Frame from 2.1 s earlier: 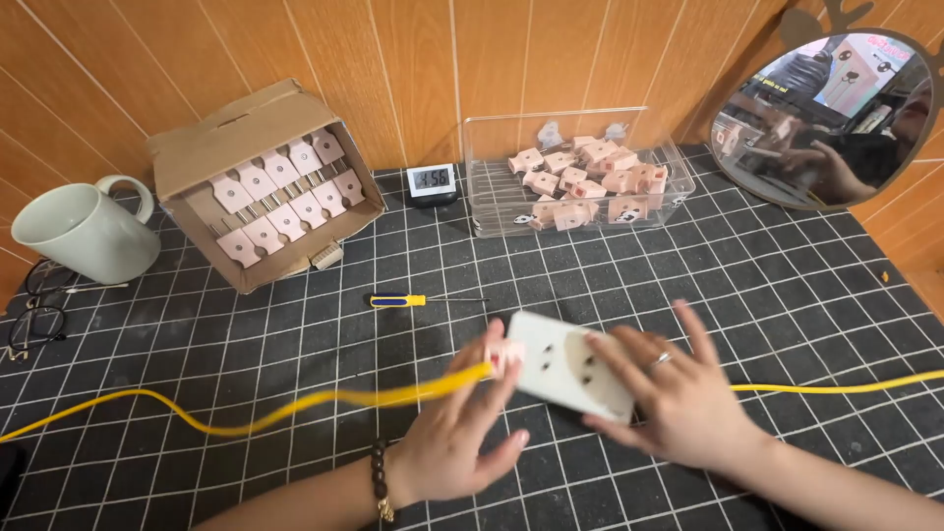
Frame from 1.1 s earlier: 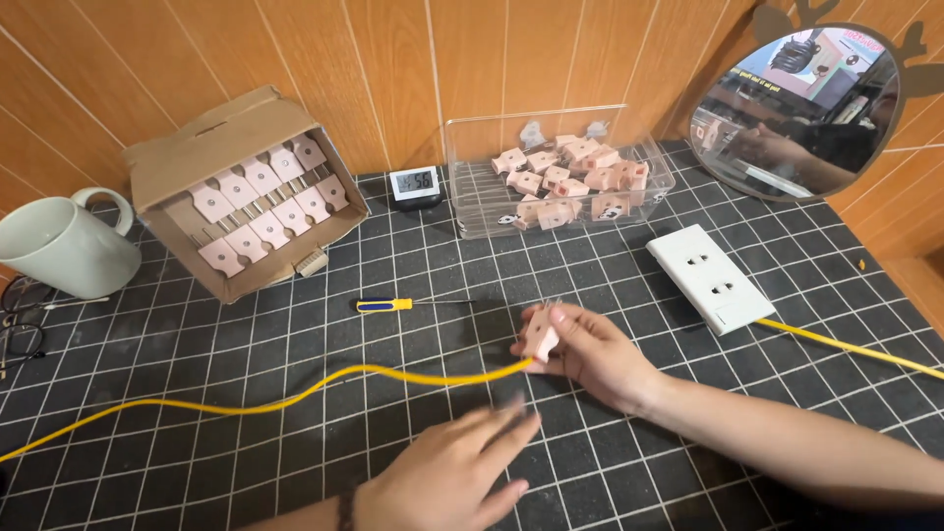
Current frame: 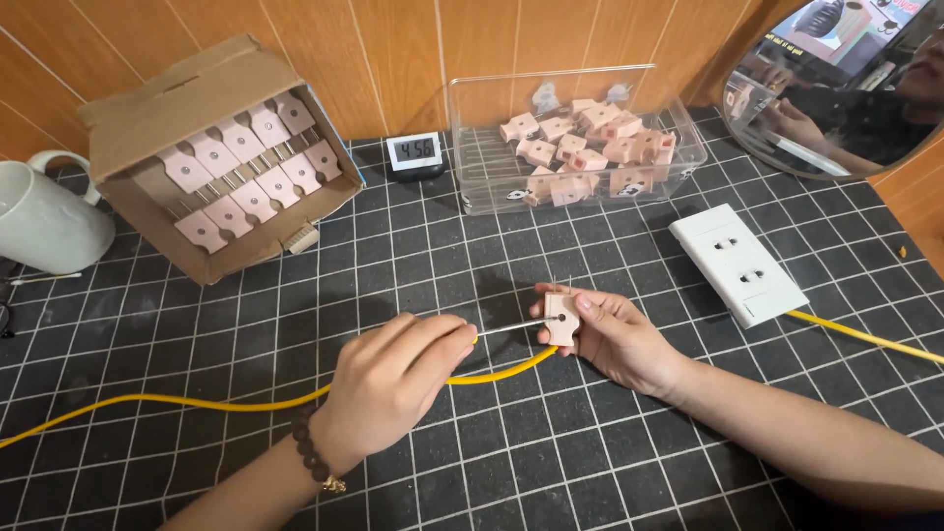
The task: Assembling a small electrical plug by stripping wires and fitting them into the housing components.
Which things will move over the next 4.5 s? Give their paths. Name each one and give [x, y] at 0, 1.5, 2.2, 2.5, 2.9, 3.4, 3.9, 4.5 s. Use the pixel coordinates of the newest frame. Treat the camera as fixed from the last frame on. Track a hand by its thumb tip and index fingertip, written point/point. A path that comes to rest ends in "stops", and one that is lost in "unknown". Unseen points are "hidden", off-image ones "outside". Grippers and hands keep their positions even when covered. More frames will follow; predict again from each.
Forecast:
yellow cable: [265, 407] [263, 397] [255, 397] stops
left hand: [470, 339]/[468, 335] [449, 338]/[457, 347] [451, 332]/[465, 318] [455, 342]/[474, 323] [451, 340]/[468, 316] [451, 340]/[466, 327] [449, 338]/[463, 327] [457, 350]/[470, 328]
right hand: [577, 301]/[534, 292] [564, 327]/[543, 294] [550, 322]/[537, 293] [553, 316]/[539, 289] [550, 320]/[537, 292] stops

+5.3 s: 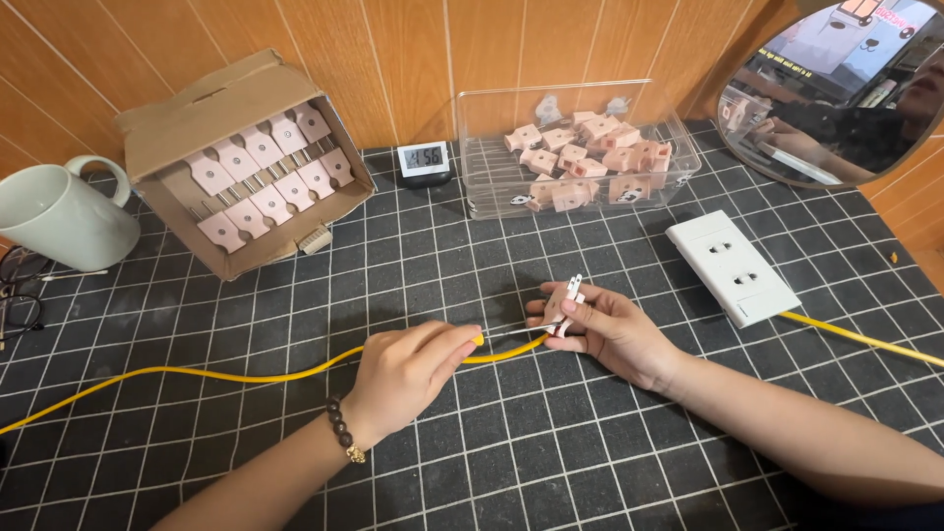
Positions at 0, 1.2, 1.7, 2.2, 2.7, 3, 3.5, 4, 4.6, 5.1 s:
yellow and blue screwdriver: [475, 339] [464, 389] [459, 397] [466, 411] [471, 431] [473, 404] [459, 344] [474, 335] [474, 340] [473, 344]
pink plug housing half: [565, 311] [583, 277] [564, 279] [592, 266] stops
pink plug housing half: hidden [514, 296] [521, 279] [559, 254] stops
left hand: [469, 340]/[481, 332] [473, 364]/[474, 350] [478, 364]/[476, 354] [484, 381]/[484, 368] [496, 398]/[481, 392] [498, 386]/[495, 355] [478, 353]/[459, 291] [468, 345]/[483, 323] [467, 354]/[489, 336] [465, 350]/[478, 333]
right hand: [559, 299]/[538, 288] [567, 303]/[578, 242] [530, 373]/[514, 314] [576, 309]/[548, 312] [562, 328]/[573, 325] [561, 319]/[545, 288] [565, 311]/[562, 285] [576, 298]/[570, 286] [566, 312]/[564, 300] [563, 313]/[561, 300]

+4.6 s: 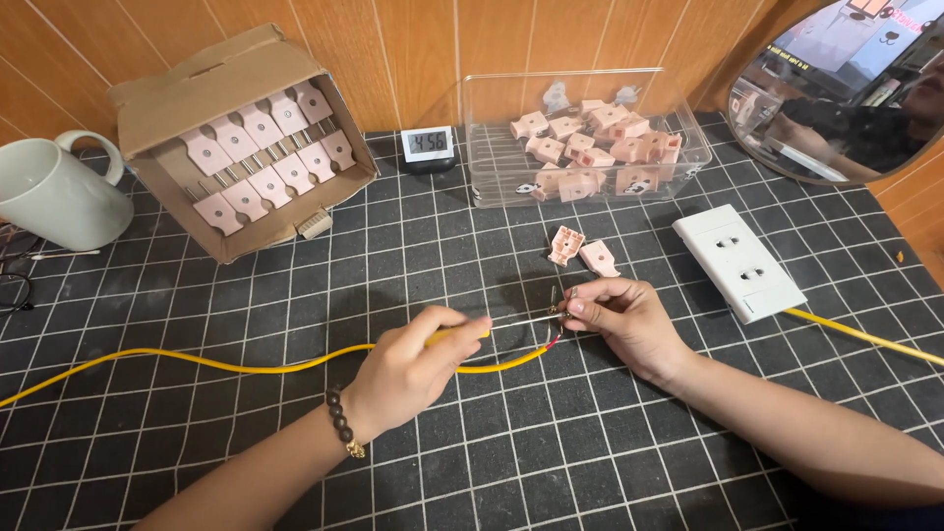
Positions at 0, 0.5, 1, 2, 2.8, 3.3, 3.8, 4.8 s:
yellow and blue screwdriver: [478, 330] [477, 334] [467, 328] [488, 392] [476, 326] [474, 324] [475, 333] [487, 389]
metal plug prong: [566, 305] [565, 305] [564, 307] [541, 302] [534, 298] stops
left hand: [471, 344]/[493, 327] [469, 340]/[482, 323] [476, 331]/[474, 304] [485, 386]/[494, 372] [471, 334]/[483, 317] [455, 333]/[480, 330] [479, 339]/[488, 316] [491, 389]/[502, 358]

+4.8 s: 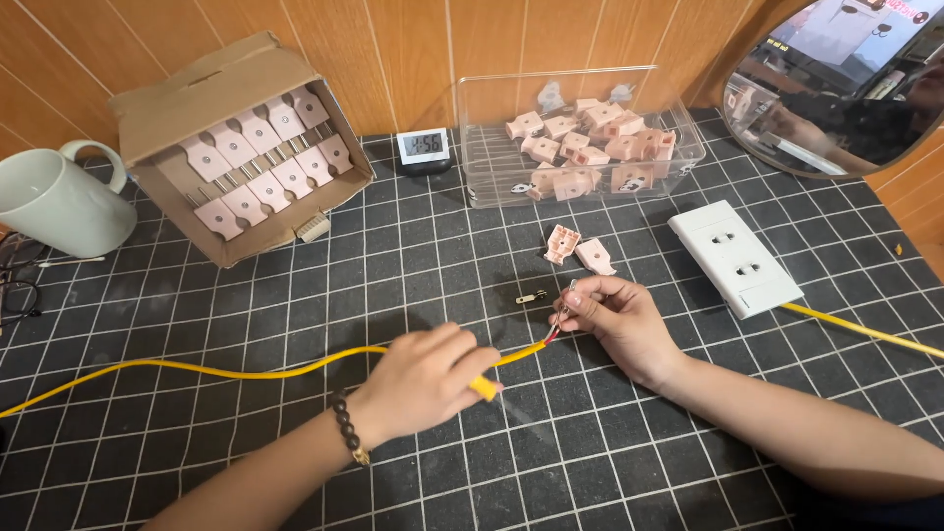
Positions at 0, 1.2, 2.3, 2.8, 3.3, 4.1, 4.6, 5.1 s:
yellow cable: [277, 375] [274, 369] [273, 313] stops
yellow and blue screwdriver: [484, 388] [471, 383] [494, 456] [483, 448] [477, 410] [470, 368] [453, 361] [457, 418]
pink plug housing half: [594, 257] [594, 257] [594, 257] [594, 257] [594, 257] [594, 252] [575, 291] [551, 380]
metal plug prong: [566, 302] [560, 301] [535, 420] [532, 414] [517, 365] [489, 328] [488, 320] [526, 371]
left hand: [488, 388]/[498, 357] [476, 356]/[479, 348] [506, 400]/[539, 391] [502, 390]/[530, 387] [501, 368]/[507, 355] [478, 343]/[479, 330] [473, 330]/[481, 320] [508, 379]/[521, 362]
right hand: [567, 294]/[560, 296] [574, 289]/[563, 295] [536, 417]/[522, 418] [539, 415]/[523, 412] [563, 404]/[525, 357] [592, 267]/[599, 241] [581, 277]/[550, 272] [536, 396]/[537, 409]

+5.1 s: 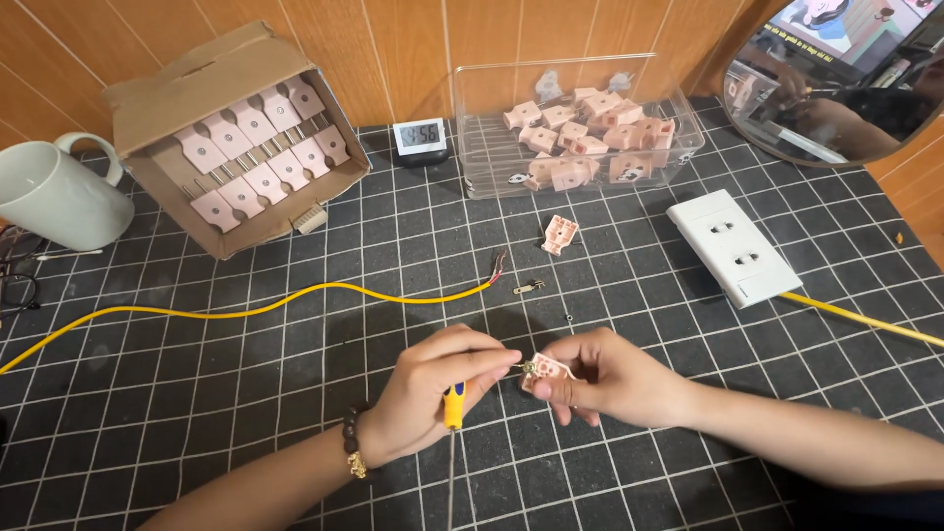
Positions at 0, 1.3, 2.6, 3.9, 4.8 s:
yellow and blue screwdriver: [454, 413] [478, 428] [490, 330] stops
pink plug housing half: [549, 375] [549, 383] [590, 277] [589, 285] [585, 294]
metal plug prong: [524, 366] [530, 377] [579, 266] [575, 274] [565, 282]
left hand: [506, 373]/[518, 356] [495, 373]/[517, 381] [489, 341]/[495, 303] [489, 344]/[499, 322] [484, 334]/[493, 318]
right hand: [534, 390]/[535, 403] [526, 391]/[552, 413] [580, 278]/[576, 263] [575, 288]/[569, 269] [568, 298]/[562, 274]

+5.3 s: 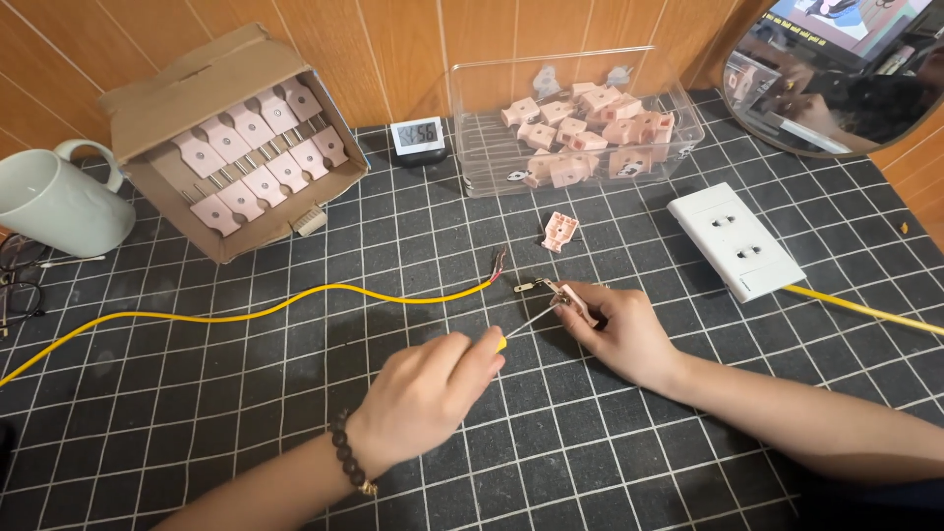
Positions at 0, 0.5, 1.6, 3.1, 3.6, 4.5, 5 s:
yellow and blue screwdriver: [497, 345] [486, 341] [478, 329] [457, 406] [471, 422] [465, 367] [476, 306]
pink plug housing half: [575, 304] [573, 302] [580, 276] [545, 370] [545, 378] [569, 307] [587, 278]
metal plug prong: [527, 286] [527, 286] [527, 286] [521, 367] [530, 382] [566, 305] [583, 266]
metal plug prong: [556, 294] [554, 291] [576, 256] [532, 355] [529, 363] [578, 300] [593, 263]
left hand: [500, 361]/[497, 336] [511, 367]/[507, 322] [492, 339]/[494, 311] [504, 370]/[511, 357] [511, 385]/[521, 371] [483, 343]/[487, 313] [466, 322]/[471, 287]
right hand: [560, 311]/[554, 291] [559, 311]/[551, 297] [573, 256]/[558, 288] [540, 375]/[556, 403] [540, 379]/[551, 405] [569, 312]/[561, 333] [579, 272]/[566, 281]

